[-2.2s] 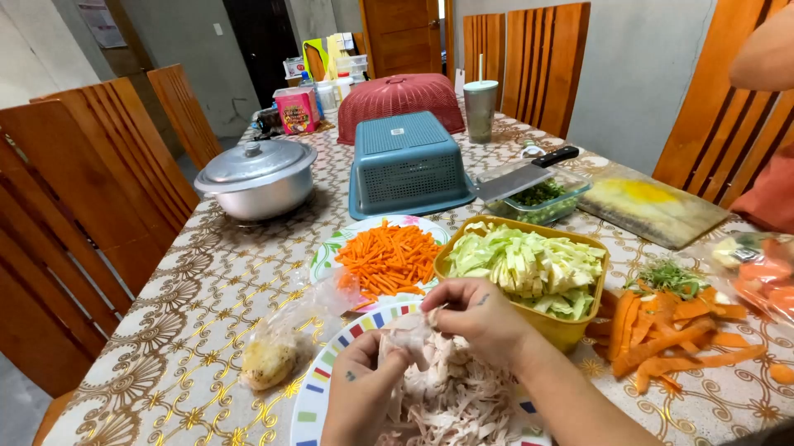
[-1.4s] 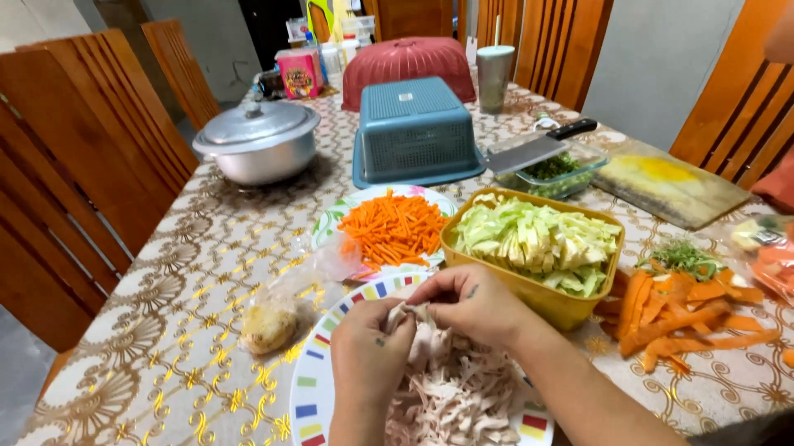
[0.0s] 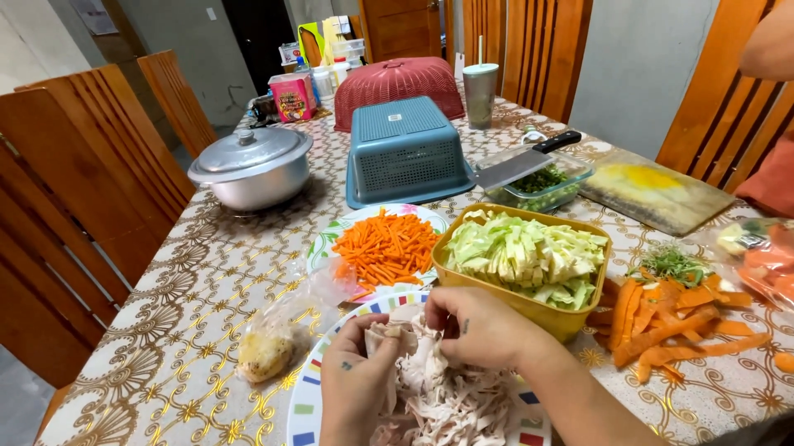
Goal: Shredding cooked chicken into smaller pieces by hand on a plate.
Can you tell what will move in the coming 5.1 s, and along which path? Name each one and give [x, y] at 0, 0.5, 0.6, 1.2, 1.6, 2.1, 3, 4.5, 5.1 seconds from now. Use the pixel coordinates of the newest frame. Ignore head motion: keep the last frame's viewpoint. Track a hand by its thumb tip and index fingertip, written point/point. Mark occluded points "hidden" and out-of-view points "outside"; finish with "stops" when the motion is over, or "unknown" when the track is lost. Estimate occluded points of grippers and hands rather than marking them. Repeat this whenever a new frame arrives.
piece of cooked chicken: [395, 332] [412, 332] [414, 331] [409, 311] [419, 312] [431, 312] [429, 325] [407, 335] [389, 345]
left hand: [396, 331]/[392, 320] [409, 320]/[416, 313] [412, 321]/[415, 312] [401, 305]/[398, 296] [416, 311]/[416, 298] [421, 300]/[422, 289] [433, 327]/[430, 322] [397, 321]/[397, 311] [383, 323]/[380, 312]
right hand: [441, 347]/[437, 329] [433, 324]/[420, 314] [428, 326]/[415, 314] [430, 313]/[415, 301] [429, 313]/[416, 297] [434, 304]/[425, 297] [438, 305]/[431, 300] [428, 333]/[415, 335] [452, 329]/[433, 315]

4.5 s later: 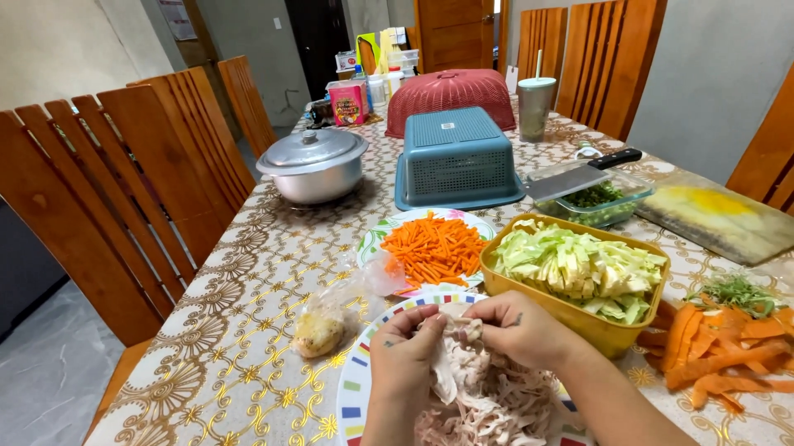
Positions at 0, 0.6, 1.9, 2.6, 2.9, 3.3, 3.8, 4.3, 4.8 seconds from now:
piece of cooked chicken: [448, 332] [429, 339] [451, 333] [428, 337] [425, 339] [435, 337] [404, 332] [447, 348] [441, 343]
left hand: [439, 317]/[439, 308] [426, 318]/[422, 308] [449, 347]/[449, 339] [430, 339]/[433, 330] [430, 339]/[432, 332] [426, 336]/[429, 327] [406, 330]/[410, 322] [440, 340]/[447, 340] [440, 342]/[443, 346]
right hand: [469, 332]/[455, 333] [494, 330]/[475, 315] [472, 332]/[471, 333] [491, 315]/[486, 313] [502, 309]/[491, 299] [485, 349]/[461, 348] [502, 332]/[488, 327] [465, 352]/[447, 331] [465, 354]/[453, 340]

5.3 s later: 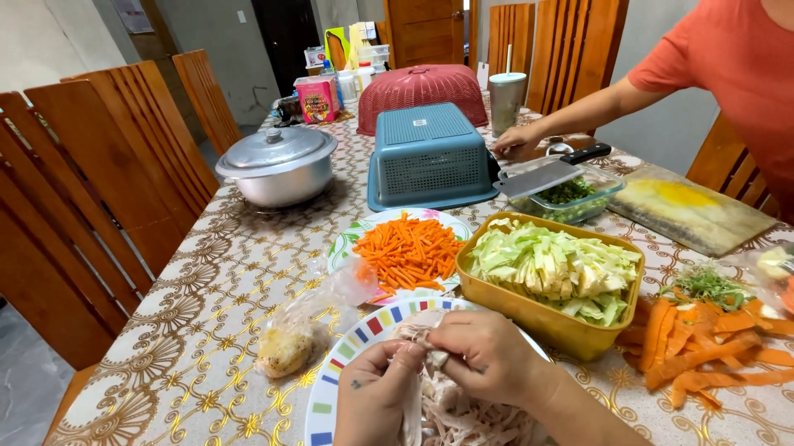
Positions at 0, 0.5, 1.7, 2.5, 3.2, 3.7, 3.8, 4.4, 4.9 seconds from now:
piece of cooked chicken: [422, 354] [397, 377] [420, 330] [437, 355] [412, 360] [411, 334] [400, 335] [417, 343] [397, 342]
left hand: [411, 347]/[418, 350] [383, 335]/[390, 332] [416, 332]/[416, 320] [438, 373]/[434, 343] [422, 346]/[411, 338] [427, 323]/[411, 311] [408, 327]/[396, 309] [423, 349]/[418, 335] [408, 340]/[403, 331]
right hand: [441, 361]/[433, 349] [404, 296]/[403, 305] [447, 329]/[428, 322] [449, 343]/[440, 339] [444, 296]/[414, 293] [441, 269]/[444, 261] [460, 341]/[442, 318] [431, 350]/[424, 353] [395, 281]/[392, 281]

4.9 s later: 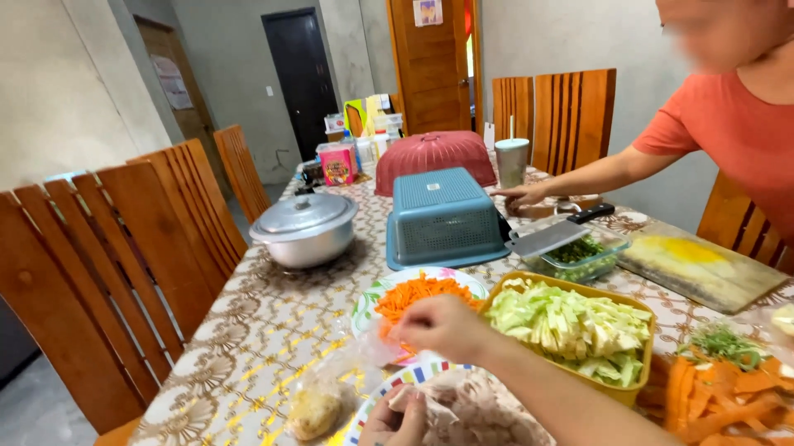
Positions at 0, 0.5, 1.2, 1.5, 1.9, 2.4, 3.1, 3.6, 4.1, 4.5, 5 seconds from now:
piece of cooked chicken: [407, 399] [425, 393] [424, 389] [428, 393] [421, 395] [429, 397] [428, 395] [422, 402] [430, 398] [424, 393] [423, 395]
left hand: [418, 397]/[413, 387] [439, 393]/[425, 381] [422, 394]/[420, 388] [433, 401]/[430, 392] [422, 398]/[423, 389] [435, 404]/[434, 389] [433, 405]/[427, 393] [427, 406]/[423, 396] [434, 408]/[434, 397] [428, 405]/[430, 401] [426, 406]/[423, 397]
right hand: [403, 336]/[400, 335] [362, 304]/[365, 300] [445, 391]/[434, 384] [441, 396]/[434, 392] [485, 325]/[482, 327] [445, 393]/[439, 391] [449, 392]/[439, 386] [485, 328]/[480, 333] [449, 398]/[440, 392] [460, 364]/[458, 365] [450, 385]/[441, 381]

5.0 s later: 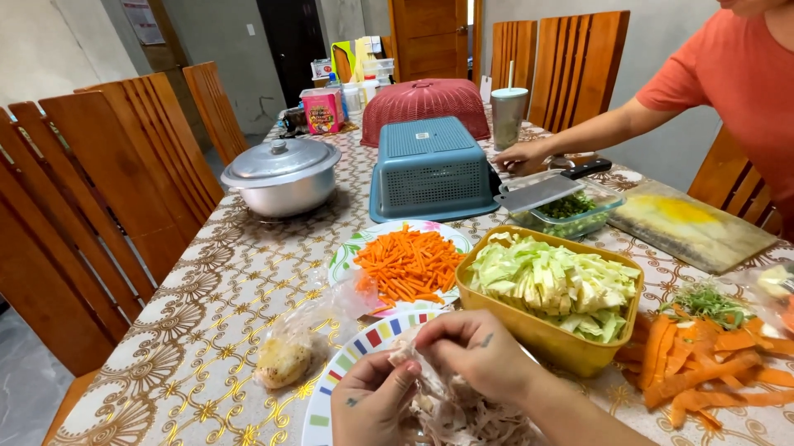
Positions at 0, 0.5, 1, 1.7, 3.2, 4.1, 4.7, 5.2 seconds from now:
left hand: [409, 366]/[406, 358] [413, 369]/[412, 360] [419, 375]/[413, 368] [412, 372]/[407, 367] [403, 364]/[406, 356] [414, 363]/[413, 360] [394, 352]/[386, 329] [409, 358]/[416, 356]
right hand: [435, 346]/[425, 342] [444, 322]/[440, 325] [434, 358]/[424, 355] [451, 321]/[449, 313] [437, 333]/[436, 333] [426, 355]/[421, 354] [456, 302]/[451, 303] [426, 351]/[417, 343]

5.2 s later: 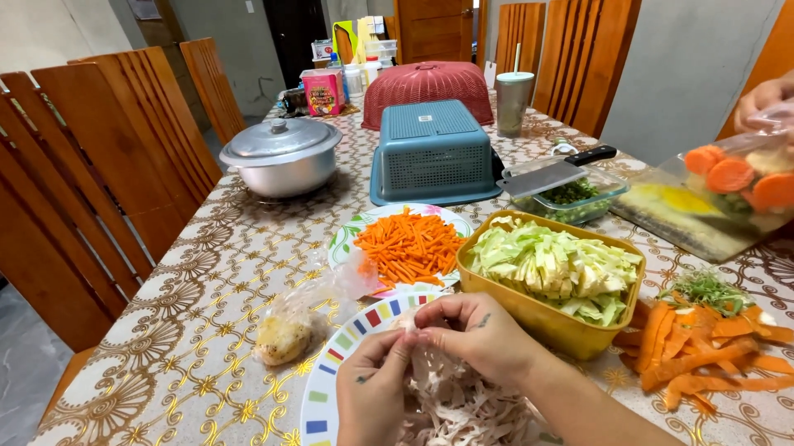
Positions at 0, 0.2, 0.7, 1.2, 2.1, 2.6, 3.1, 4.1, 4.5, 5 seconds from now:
piece of cooked chicken: [411, 330] [414, 329] [418, 345] [447, 359] [398, 337] [404, 334] [411, 331] [407, 331] [406, 337] [396, 342]
left hand: [408, 339]/[415, 338] [413, 342]/[419, 341] [424, 356]/[422, 354] [415, 375]/[428, 367] [396, 349]/[377, 329] [404, 349]/[388, 329] [409, 351]/[396, 327] [406, 346]/[403, 334] [403, 347]/[397, 332] [397, 356]/[398, 343]
right hand: [426, 333]/[417, 325] [425, 338]/[420, 332] [471, 310]/[462, 307] [468, 359]/[456, 344] [468, 285]/[469, 287] [423, 345]/[411, 337] [439, 320]/[430, 314] [426, 338]/[414, 330] [438, 309]/[432, 308] [417, 342]/[411, 338]

